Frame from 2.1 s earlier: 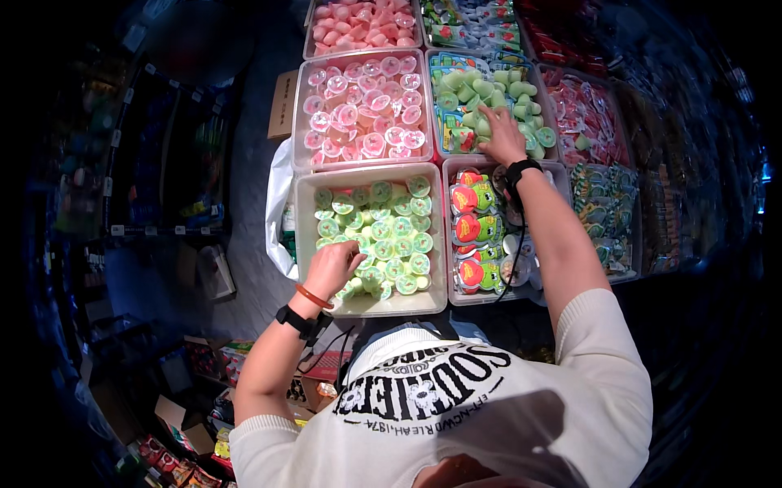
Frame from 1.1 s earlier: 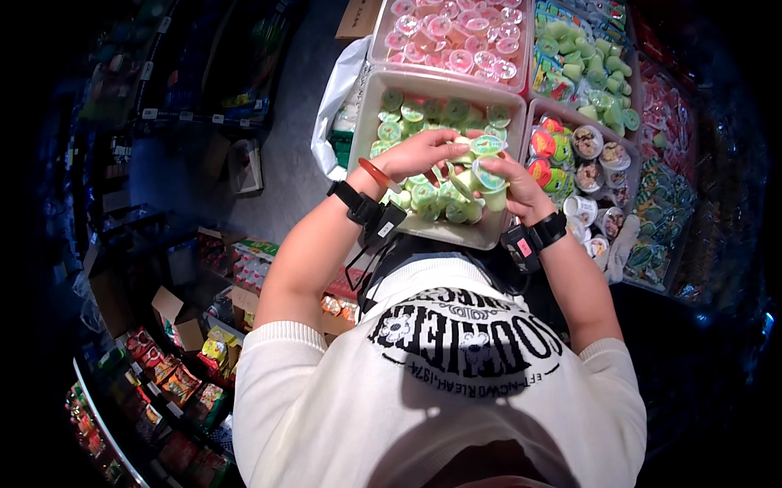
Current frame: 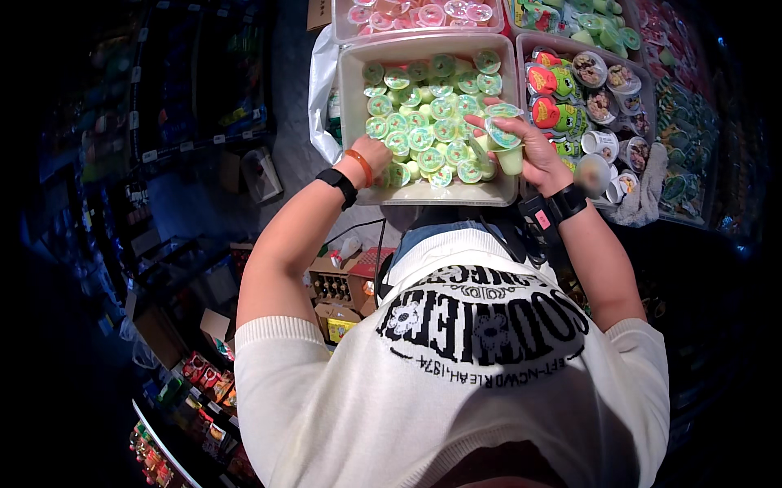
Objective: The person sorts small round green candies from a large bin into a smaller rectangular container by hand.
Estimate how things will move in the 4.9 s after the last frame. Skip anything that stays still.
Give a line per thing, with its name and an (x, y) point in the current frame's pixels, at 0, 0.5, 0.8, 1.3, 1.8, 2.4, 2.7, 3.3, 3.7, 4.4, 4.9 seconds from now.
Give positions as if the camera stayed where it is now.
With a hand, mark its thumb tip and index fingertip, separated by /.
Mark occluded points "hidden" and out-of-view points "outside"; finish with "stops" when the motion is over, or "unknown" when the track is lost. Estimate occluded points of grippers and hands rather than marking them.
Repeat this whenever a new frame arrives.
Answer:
bunch of green jelly cups: (503, 137) (484, 145) (499, 137) (497, 141) (498, 125) (548, 102) (552, 117) (515, 118) (518, 113) (503, 135) (495, 155)
left hand: (375, 183)/(375, 168) (461, 150)/(466, 149) (425, 167)/(415, 154) (415, 178)/(401, 166) (482, 128)/(476, 126) (483, 172)/(484, 156) (487, 181)/(489, 167) (501, 126)/(501, 127) (452, 172)/(449, 171) (491, 143)/(500, 120) (499, 171)/(498, 148)
right hand: (497, 120)/(483, 103) (478, 131)/(463, 124) (493, 121)/(485, 104) (491, 128)/(485, 111) (492, 110)/(500, 95) (546, 87)/(558, 72) (550, 103)/(561, 87) (504, 112)/(514, 91) (508, 111)/(509, 97) (505, 135)/(499, 116) (558, 123)/(547, 107)

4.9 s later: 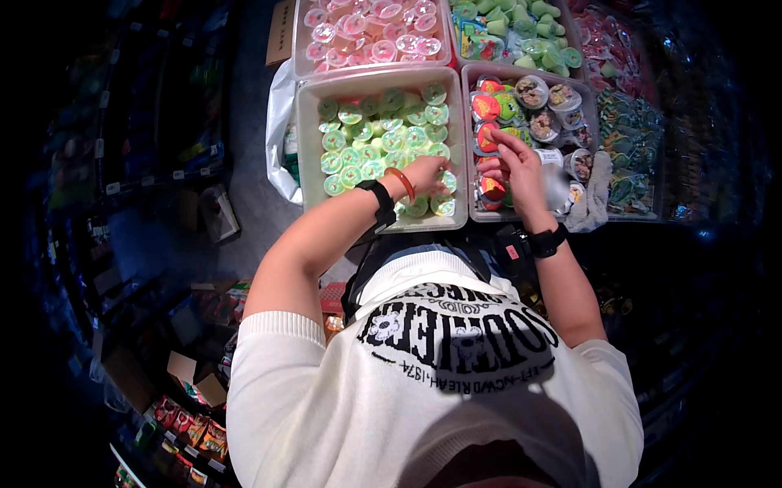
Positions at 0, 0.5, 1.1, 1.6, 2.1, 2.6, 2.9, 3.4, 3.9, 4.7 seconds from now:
bunch of green jelly cups: hidden (553, 52) (539, 49) (539, 45) (537, 45) (571, 26) (524, 90) (441, 151) (463, 156) (450, 161)
left hand: (449, 196)/(448, 175) (443, 190)/(427, 171) (512, 67)/(516, 47) (521, 70)/(526, 43) (517, 74)/(514, 40) (553, 40)/(543, 18) (498, 97)/(490, 62) (417, 172)/(410, 136) (375, 139)/(360, 116) (382, 125)/(367, 105)
right hand: (502, 145)/(491, 132) (535, 82)/(527, 72) (545, 71)/(546, 46) (537, 77)/(533, 47) (522, 73)/(520, 43) (554, 31)/(549, 17) (526, 93)/(499, 79) (490, 146)/(449, 123) (511, 158)/(472, 129) (492, 152)/(453, 131)

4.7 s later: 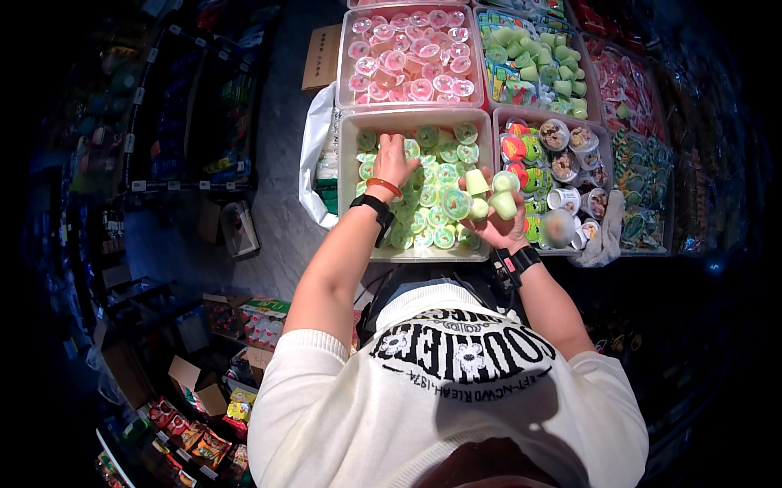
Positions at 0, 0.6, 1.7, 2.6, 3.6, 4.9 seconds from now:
bunch of green jelly cups: (484, 198) (477, 191) (471, 195) (480, 203) (464, 203) (448, 187)
left hand: (416, 160)/(403, 140) (405, 143)/(396, 128) (382, 175)/(378, 163) (399, 180)/(401, 164) (417, 166)/(422, 156) (423, 188)/(409, 175)
right hand: (518, 190)/(483, 170) (508, 184)/(479, 166) (493, 182)/(466, 173) (504, 187)/(477, 179) (477, 181)/(455, 184) (447, 178)/(443, 181)

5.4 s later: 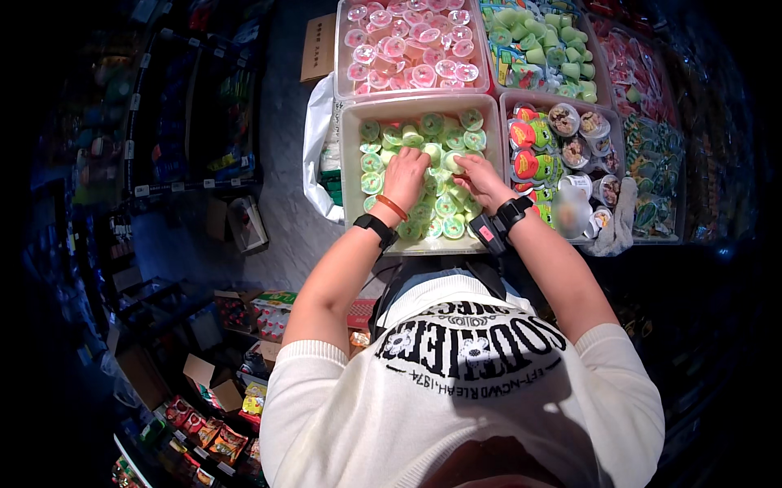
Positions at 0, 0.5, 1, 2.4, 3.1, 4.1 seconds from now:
bunch of green jelly cups: (530, 43) (530, 43) (530, 43) (573, 39) (455, 148) (466, 166)
left hand: (419, 176)/(425, 164) (445, 158)/(447, 150) (500, 83)/(509, 58) (570, 60)/(571, 19) (463, 171)/(443, 130) (383, 137)/(367, 127)
right hand: (454, 157)/(452, 159) (463, 154)/(461, 151) (552, 74)/(550, 68) (587, 26)/(567, 25) (462, 155)/(462, 139) (467, 164)/(458, 145)

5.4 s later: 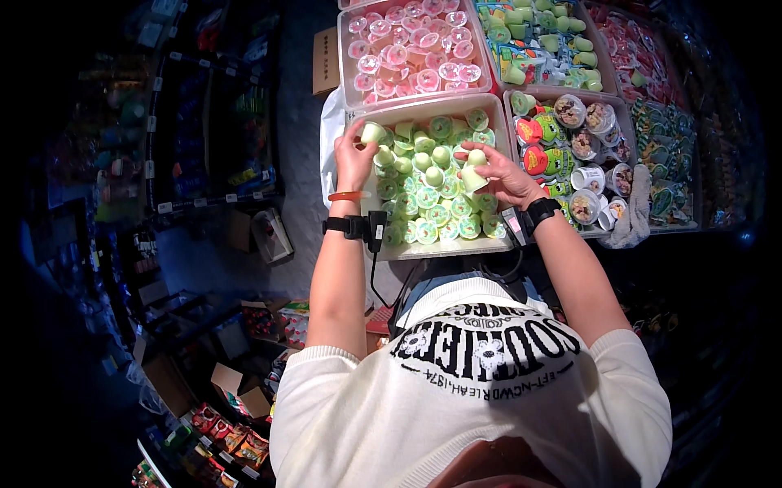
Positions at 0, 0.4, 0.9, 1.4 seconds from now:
green jelly cup: (373, 134) (378, 143) (384, 154) (384, 154)
green jelly cup: hidden (422, 122) (455, 140) (458, 138)
left hand: (373, 145)/(363, 122) (409, 137)/(405, 130) (452, 154)/(449, 147) (451, 145)/(453, 127)

